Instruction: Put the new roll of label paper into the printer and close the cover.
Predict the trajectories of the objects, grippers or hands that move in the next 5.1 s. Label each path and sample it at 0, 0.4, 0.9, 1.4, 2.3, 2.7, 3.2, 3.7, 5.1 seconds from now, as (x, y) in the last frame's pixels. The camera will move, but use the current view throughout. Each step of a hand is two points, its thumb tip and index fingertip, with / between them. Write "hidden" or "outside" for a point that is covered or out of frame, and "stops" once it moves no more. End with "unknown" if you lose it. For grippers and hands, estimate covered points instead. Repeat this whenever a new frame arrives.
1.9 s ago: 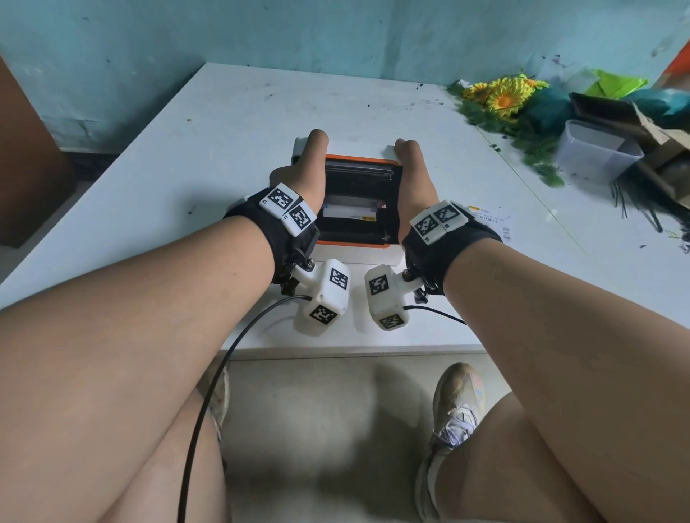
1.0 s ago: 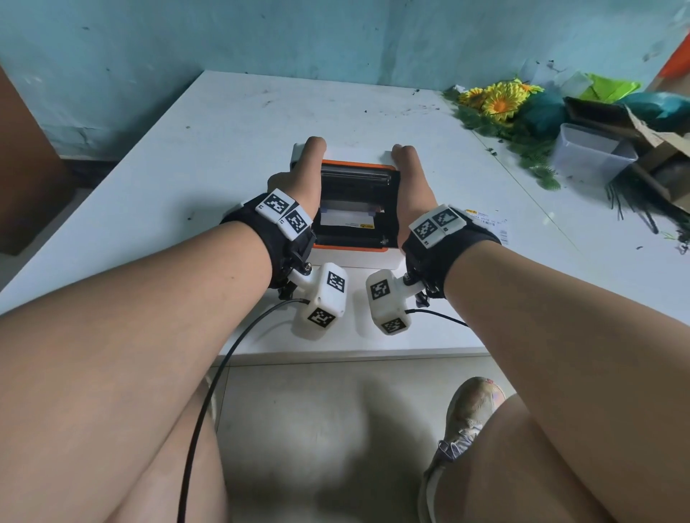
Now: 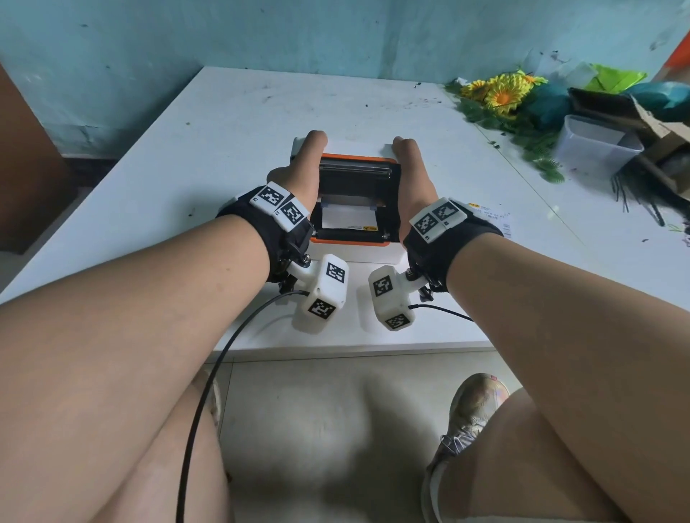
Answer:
white label paper strip: (349, 217) (349, 219) (351, 222) (351, 229) (351, 234) (351, 235) (352, 234) (352, 230) (354, 238)
left hand: (324, 135)/(315, 178) (322, 137)/(314, 179) (322, 136)/(315, 180) (327, 133)/(320, 180) (323, 136)/(318, 181) (323, 135)/(317, 181) (322, 134)/(310, 179) (341, 134)/(330, 161) (338, 138)/(329, 164)
right hand: (388, 143)/(370, 180) (389, 141)/(372, 181) (388, 142)/(371, 177) (388, 144)/(372, 176) (383, 142)/(373, 179) (386, 146)/(375, 181) (388, 147)/(380, 181) (387, 146)/(382, 164) (385, 146)/(372, 183)

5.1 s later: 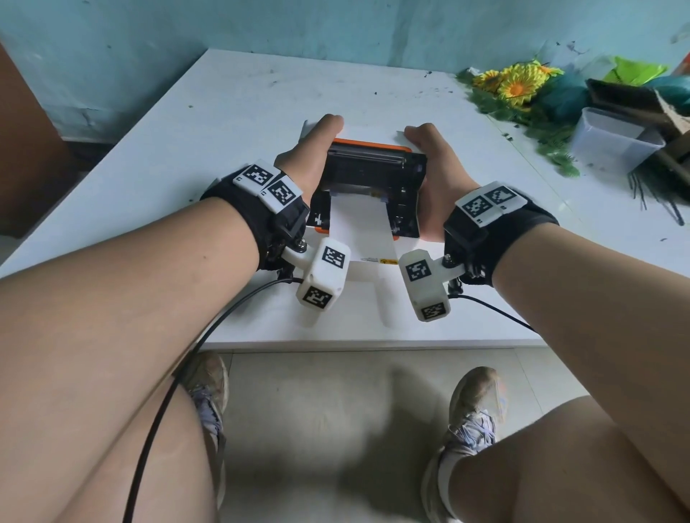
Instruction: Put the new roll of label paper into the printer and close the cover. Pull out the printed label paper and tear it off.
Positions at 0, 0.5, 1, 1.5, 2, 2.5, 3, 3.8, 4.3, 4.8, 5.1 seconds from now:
white and orange label printer: (362, 189) (362, 190) (364, 190) (363, 192) (362, 190) (364, 190) (364, 192) (361, 198) (359, 203) (360, 209) (360, 211)
white label paper strip: (361, 229) (357, 235) (357, 232) (355, 233) (353, 238) (358, 232) (356, 228) (363, 226) (380, 231) stops
left hand: (348, 121)/(338, 150) (347, 118)/(331, 154) (349, 117)/(329, 146) (349, 127)/(340, 139) (344, 117)/(332, 145) (350, 123)/(344, 146) (347, 121)/(345, 139) (346, 134)/(347, 156) (345, 153)/(337, 168) (330, 209)/(311, 170) (331, 213)/(319, 173)
right hand: (398, 131)/(382, 171) (399, 132)/(383, 169) (398, 135)/(385, 168) (397, 135)/(392, 163) (404, 134)/(395, 166) (402, 132)/(389, 165) (403, 131)/(380, 167) (408, 137)/(390, 166) (409, 157)/(399, 169) (407, 193)/(398, 174) (404, 194)/(393, 174)

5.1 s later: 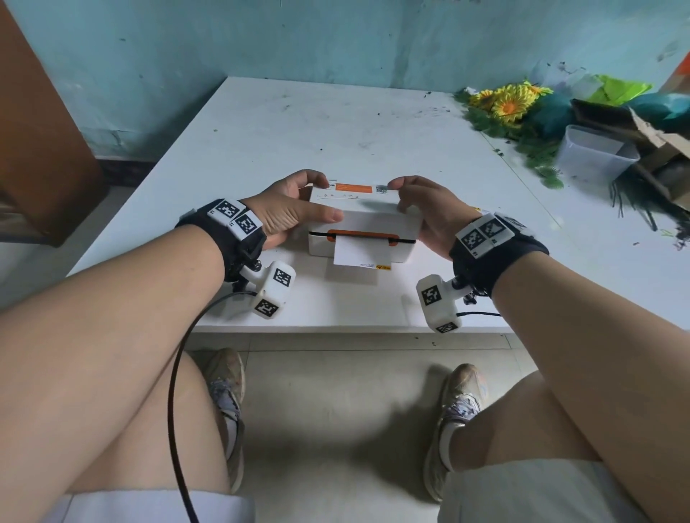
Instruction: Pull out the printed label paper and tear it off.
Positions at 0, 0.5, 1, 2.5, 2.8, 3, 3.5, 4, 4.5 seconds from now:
white and orange label printer: (362, 220) (365, 220) (366, 214) (367, 195) stops
white label paper strip: (362, 251) (362, 251) (362, 251) (362, 251) (362, 251) (362, 251) (368, 223) (366, 228) (361, 225)
left hand: (338, 222)/(328, 189) (351, 224)/(339, 192) (353, 207)/(351, 182) (337, 189)/(327, 184) (330, 194)/(331, 189) (331, 193)/(330, 186) (332, 192)/(328, 188) (332, 191)/(330, 189) (337, 179)/(328, 192)
right hand: (399, 206)/(390, 190) (394, 206)/(402, 211) (399, 209)/(397, 206) (412, 185)/(408, 201) (413, 185)/(404, 207) (406, 172)/(407, 208) (374, 232)/(386, 229) (390, 196)/(416, 194) (378, 218)/(391, 231)

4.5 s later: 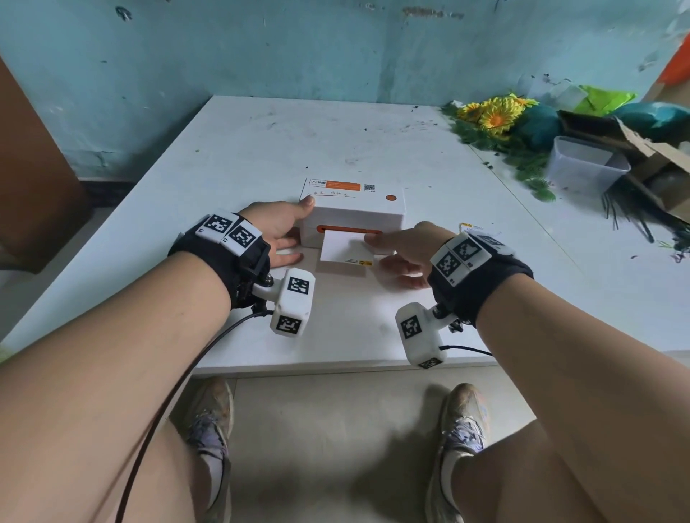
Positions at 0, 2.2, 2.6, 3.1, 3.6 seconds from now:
left hand: (321, 201)/(312, 214) (334, 245)/(324, 239) (335, 244)/(323, 241) (329, 243)/(322, 242) (306, 185)/(307, 212)
right hand: (365, 241)/(379, 253) (369, 248)/(382, 248) (368, 248)/(381, 250) (373, 244)/(381, 248) (385, 193)/(387, 220)

